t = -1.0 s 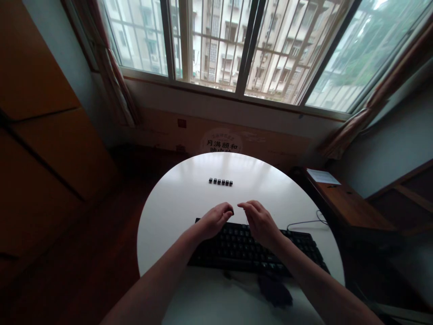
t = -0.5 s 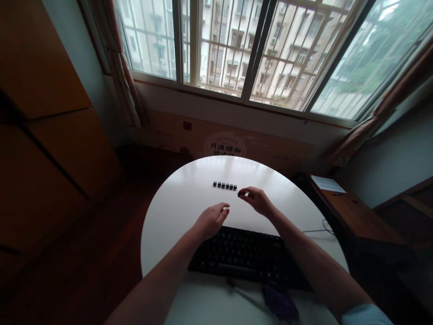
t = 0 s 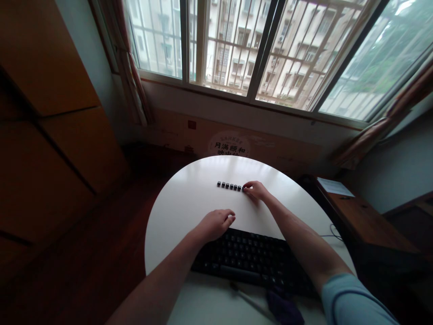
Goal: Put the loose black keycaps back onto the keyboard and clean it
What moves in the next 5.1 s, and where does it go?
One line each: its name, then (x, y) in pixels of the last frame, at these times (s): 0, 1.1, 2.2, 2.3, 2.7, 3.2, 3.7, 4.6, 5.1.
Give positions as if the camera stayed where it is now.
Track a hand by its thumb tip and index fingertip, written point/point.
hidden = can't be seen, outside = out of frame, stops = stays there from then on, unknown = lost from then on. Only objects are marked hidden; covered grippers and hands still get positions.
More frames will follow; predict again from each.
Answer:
wire keycap puller: hidden (271, 232) (266, 234) (267, 232) (266, 238) (284, 230) (263, 230) hidden hidden
black keycap: hidden hidden (254, 236) (254, 233) (249, 233) (242, 220) (245, 222) (248, 190) (247, 189)
left hand: (234, 217)/(236, 218) (245, 235)/(245, 222) (247, 240)/(245, 223) (246, 240)/(244, 223) (249, 227)/(249, 229) (244, 222)/(244, 226) (247, 224)/(246, 227) (230, 214)/(234, 209) (230, 215)/(234, 210)
right hand: (245, 190)/(243, 188) (268, 225)/(268, 236) (260, 225)/(261, 238) (266, 221)/(265, 234) (268, 230)/(259, 238) (282, 224)/(269, 216) (249, 228)/(241, 220) (248, 191)/(247, 189) (258, 183)/(254, 185)

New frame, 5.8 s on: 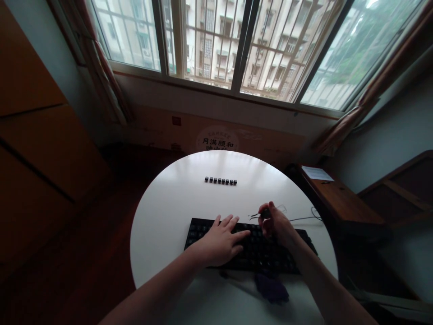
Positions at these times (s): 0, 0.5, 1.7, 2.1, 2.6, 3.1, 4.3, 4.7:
wire keycap puller: (265, 213) (257, 217) (255, 226) (254, 224) hidden hidden (264, 216) (263, 223)
black keycap: hidden hidden (237, 220) (236, 216) (243, 182) (238, 183) stops
left hand: (243, 248)/(250, 233) (244, 253)/(250, 234) (237, 219)/(237, 224) (236, 217)/(236, 222) (233, 221)/(231, 207) (234, 222)/(233, 209) (252, 249)/(256, 235) (252, 248)/(257, 235)
right hand: (266, 204)/(260, 213) (254, 213)/(254, 218) (259, 221)/(251, 225) (239, 222)/(232, 215) (244, 183)/(243, 183) (240, 184)/(239, 182) (261, 208)/(261, 218) (260, 217)/(260, 229)

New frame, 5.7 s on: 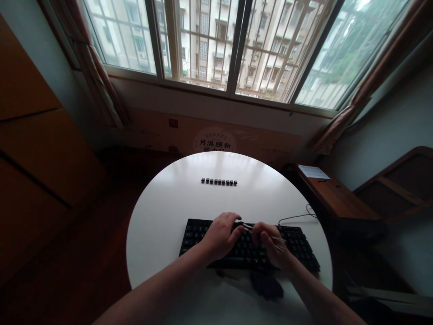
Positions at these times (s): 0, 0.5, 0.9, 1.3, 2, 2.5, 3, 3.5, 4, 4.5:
wire keycap puller: (260, 234) (258, 233) (251, 223) hidden hidden (274, 210) (267, 217) (265, 217) (265, 221) (273, 225)
black keycap: (239, 223) (236, 221) (234, 216) (242, 182) stops
left hand: (243, 227)/(243, 223) (237, 218)/(236, 225) (236, 218)/(235, 225) (236, 223)/(237, 216) (236, 223)/(237, 217) (241, 237)/(244, 235) (252, 249)/(259, 233) (256, 250)/(261, 233) (256, 250)/(261, 232) (252, 230)/(249, 228)
right hand: (262, 231)/(258, 241) (252, 223)/(239, 217) (237, 222)/(232, 217) (243, 185)/(242, 185) (241, 185)/(240, 182) (278, 196)/(266, 207) (264, 208)/(263, 219) (262, 208)/(262, 221) (265, 213)/(263, 226) (273, 217)/(268, 228)

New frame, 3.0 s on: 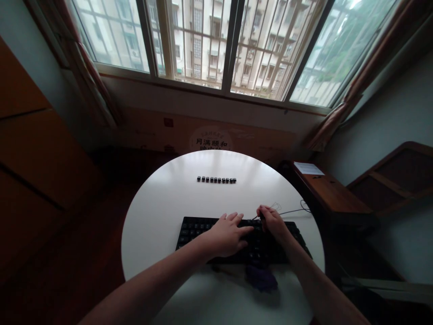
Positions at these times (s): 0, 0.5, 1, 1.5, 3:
wire keycap puller: (262, 214) (260, 214) (260, 218) (267, 221) hidden
black keycap: hidden hidden hidden (252, 216) (247, 189)
left hand: (247, 245)/(254, 229) (251, 246)/(256, 229) (251, 246)/(256, 228) (247, 227)/(244, 224) (243, 224)/(242, 215)
right hand: (259, 205)/(258, 215) (256, 205)/(257, 218) (260, 209)/(258, 222) (267, 213)/(263, 224) (246, 193)/(246, 190)

